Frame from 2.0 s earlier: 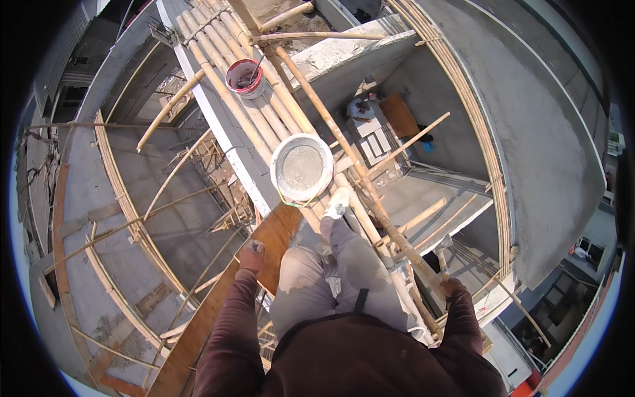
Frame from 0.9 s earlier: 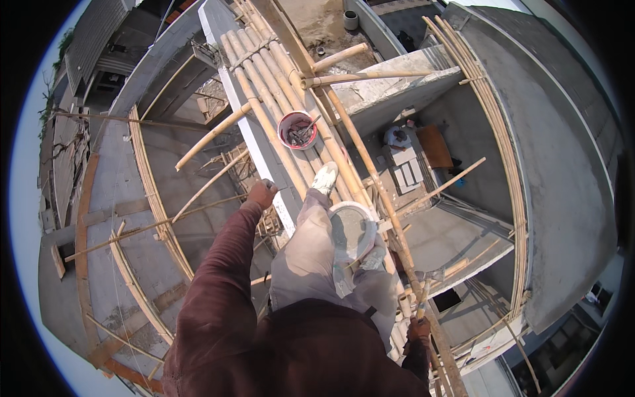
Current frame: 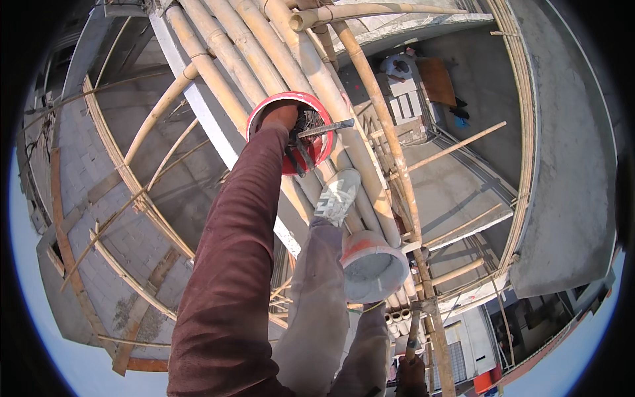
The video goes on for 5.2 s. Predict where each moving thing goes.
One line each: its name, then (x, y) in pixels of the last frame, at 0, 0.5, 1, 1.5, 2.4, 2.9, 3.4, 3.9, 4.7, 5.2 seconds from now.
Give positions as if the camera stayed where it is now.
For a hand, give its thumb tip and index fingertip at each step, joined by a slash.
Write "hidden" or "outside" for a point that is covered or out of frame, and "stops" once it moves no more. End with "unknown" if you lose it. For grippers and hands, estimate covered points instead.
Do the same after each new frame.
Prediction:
hatchet with wooden handle: (413, 332) (418, 326) hidden hidden (451, 361) (460, 363) (456, 357) (461, 358) (469, 364) (468, 366)
small metal nails: hidden hidden (285, 222) hidden hidden hidden outside outside (344, 381) (330, 348)
left hand: (291, 107)/(293, 108) (293, 114)/(296, 109) (288, 228)/(288, 222) (292, 304)/(290, 298) (302, 288)/(300, 285) (360, 387)/(357, 363) outside outside (350, 382)/(346, 376) (333, 351)/(330, 347)
right hand: (402, 359)/(402, 361) (407, 353)/(408, 356) (444, 350)/(447, 349) (447, 331)/(445, 329) (455, 365)/(459, 363) (451, 372)/(455, 370) (453, 370)/(452, 367) (455, 375)/(456, 372) (458, 381)/(466, 377) (461, 386)/(469, 383)

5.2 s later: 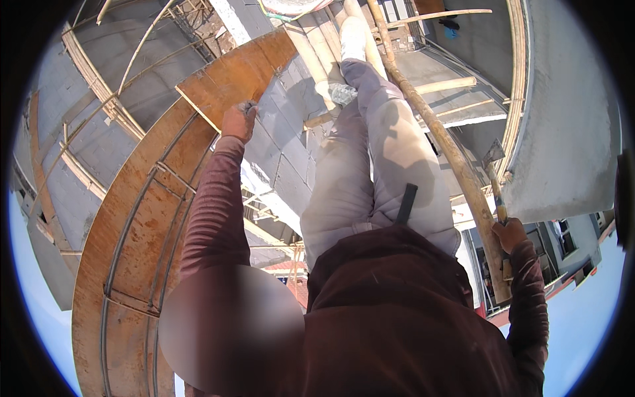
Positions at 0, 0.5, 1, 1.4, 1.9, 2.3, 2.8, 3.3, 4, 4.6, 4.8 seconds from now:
hatchet with wooden handle: (495, 184) (410, 77) (288, 92) (275, 100) (277, 99) (206, 155) (271, 98) (281, 97) (270, 98) (270, 83) (271, 102)
small metal nails: (251, 105) (237, 110) stops
left hand: (256, 109)/(254, 108) (243, 111)/(236, 110) (240, 108)/(232, 109) (240, 110)/(233, 111) (246, 111)/(241, 110) (249, 113)/(246, 112) (243, 112)/(239, 111) (238, 112)/(236, 108) (237, 114)/(234, 113) stops
right hand: (493, 225)/(502, 228) (420, 106)/(424, 100) (305, 114)/(311, 116) (292, 125)/(299, 128) (298, 127)/(303, 127) (244, 168)/(256, 167) (298, 119)/(301, 131) (301, 116)/(303, 123) (288, 118)/(294, 124) (286, 117)/(293, 125) (290, 124)/(297, 130)

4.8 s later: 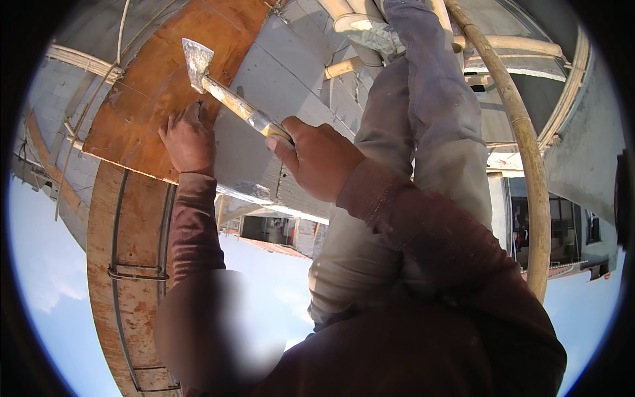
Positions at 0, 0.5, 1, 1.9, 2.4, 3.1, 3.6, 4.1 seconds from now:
hatchet with wooden handle: (231, 101) (233, 92) (250, 76) (225, 112) (220, 65) (247, 130) (238, 109) (243, 111)
left hand: (203, 108)/(200, 108) (205, 111)/(201, 106) (188, 162)/(116, 170) unknown
right hand: (271, 141)/(292, 139) (272, 135)/(296, 132) (280, 129)/(304, 124) (266, 157)/(281, 147) (257, 145)/(272, 131) (275, 163)/(287, 155) (271, 160)/(281, 150) (265, 166)/(279, 160)

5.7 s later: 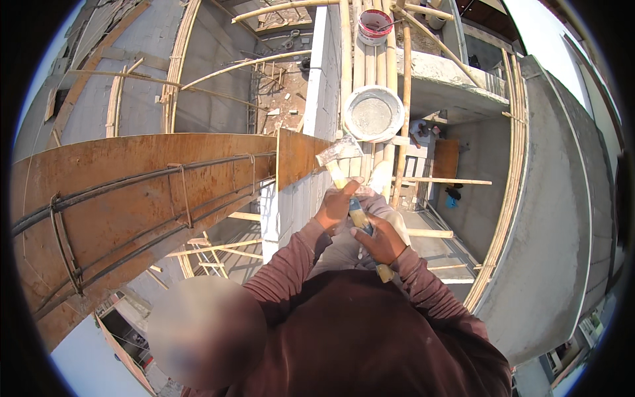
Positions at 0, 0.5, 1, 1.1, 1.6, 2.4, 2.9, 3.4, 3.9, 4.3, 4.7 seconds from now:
hatchet with wooden handle: (346, 191) hidden hidden hidden hidden hidden (389, 308) (357, 344) (344, 343) (349, 350) (345, 371)
white mortar bucket with yellow handle: hidden hidden hidden (341, 333) (341, 333) (341, 333) (341, 333) (341, 333) (338, 334) (337, 337) (335, 360)
trowel with wooden handle: hidden hidden hidden hidden (341, 337) (341, 337) (341, 337) (341, 337) (338, 340) (336, 343) (332, 365)
left hand: (358, 183)/(361, 184) (316, 234)/(310, 231) (310, 264)/(309, 264) (314, 263)/(314, 263) (368, 270)/(377, 271) (398, 281)/(400, 280) (396, 301)/(400, 301) (350, 349)/(353, 343) (337, 350)/(339, 345) (341, 356)/(343, 352) (337, 377)/(338, 374)
right hand: (355, 230)/(358, 220) (443, 287)/(454, 273) (373, 193)/(379, 177) (360, 179)/(364, 163) (329, 162)/(328, 152) (305, 184)/(305, 174) (297, 256)/(288, 250) (282, 317)/(265, 313) (283, 314)/(268, 312) (286, 317)/(269, 314) (288, 318)/(272, 314)

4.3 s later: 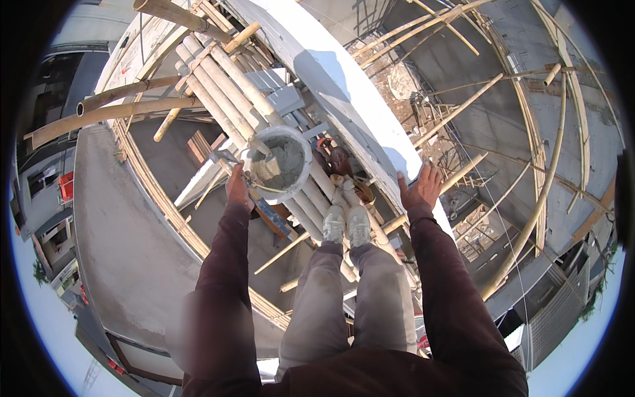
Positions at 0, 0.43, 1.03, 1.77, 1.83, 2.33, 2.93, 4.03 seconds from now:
hatchet with wooden handle: (252, 194) (202, 158) (183, 114) (170, 114) (167, 115) (171, 115) hidden hidden
white mortar bucket with yellow handle: (277, 163) (234, 136) (214, 94) stops
trowel with wooden handle: (265, 151) (224, 119) (212, 78) stops
left hand: (241, 162)/(245, 166) (191, 124)/(197, 128) (179, 85)/(180, 92) (177, 92)/(178, 100) (173, 94)/(175, 101) (176, 125)/(172, 127) (220, 162)/(216, 166) (258, 122)/(252, 112)
right hand: (401, 176)/(428, 161) (397, 179)/(424, 162) (406, 195)/(430, 171) (403, 205)/(430, 178) (403, 203)/(431, 176) (406, 209)/(433, 182) (413, 200)/(439, 180) (418, 189)/(445, 175)

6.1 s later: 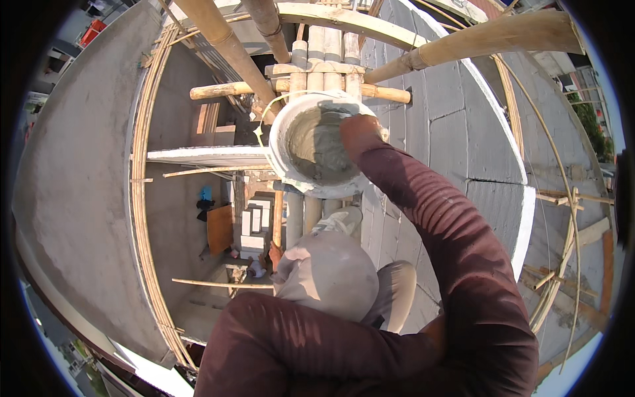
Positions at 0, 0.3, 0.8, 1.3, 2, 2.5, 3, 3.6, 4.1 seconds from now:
trowel with wooden handle: (342, 134) (325, 151) (331, 164) (407, 180) (498, 257) (498, 243) (503, 264) (489, 286) (467, 260)
left hand: (434, 351)/(436, 344) (430, 350)/(433, 342) (422, 351)/(428, 342) (395, 348)/(404, 339) (391, 354)/(404, 341) (371, 354)/(377, 339) (378, 350)/(385, 334) (359, 345)/(372, 333) (361, 344)/(371, 331)
right hand: (352, 144)/(354, 143) (332, 165)/(334, 160) (342, 170)/(350, 175) (423, 218)/(402, 212) (457, 290)/(483, 278) (461, 277)/(481, 262) (461, 287)/(480, 280) (445, 307)/(458, 296) (434, 294)/(443, 277)

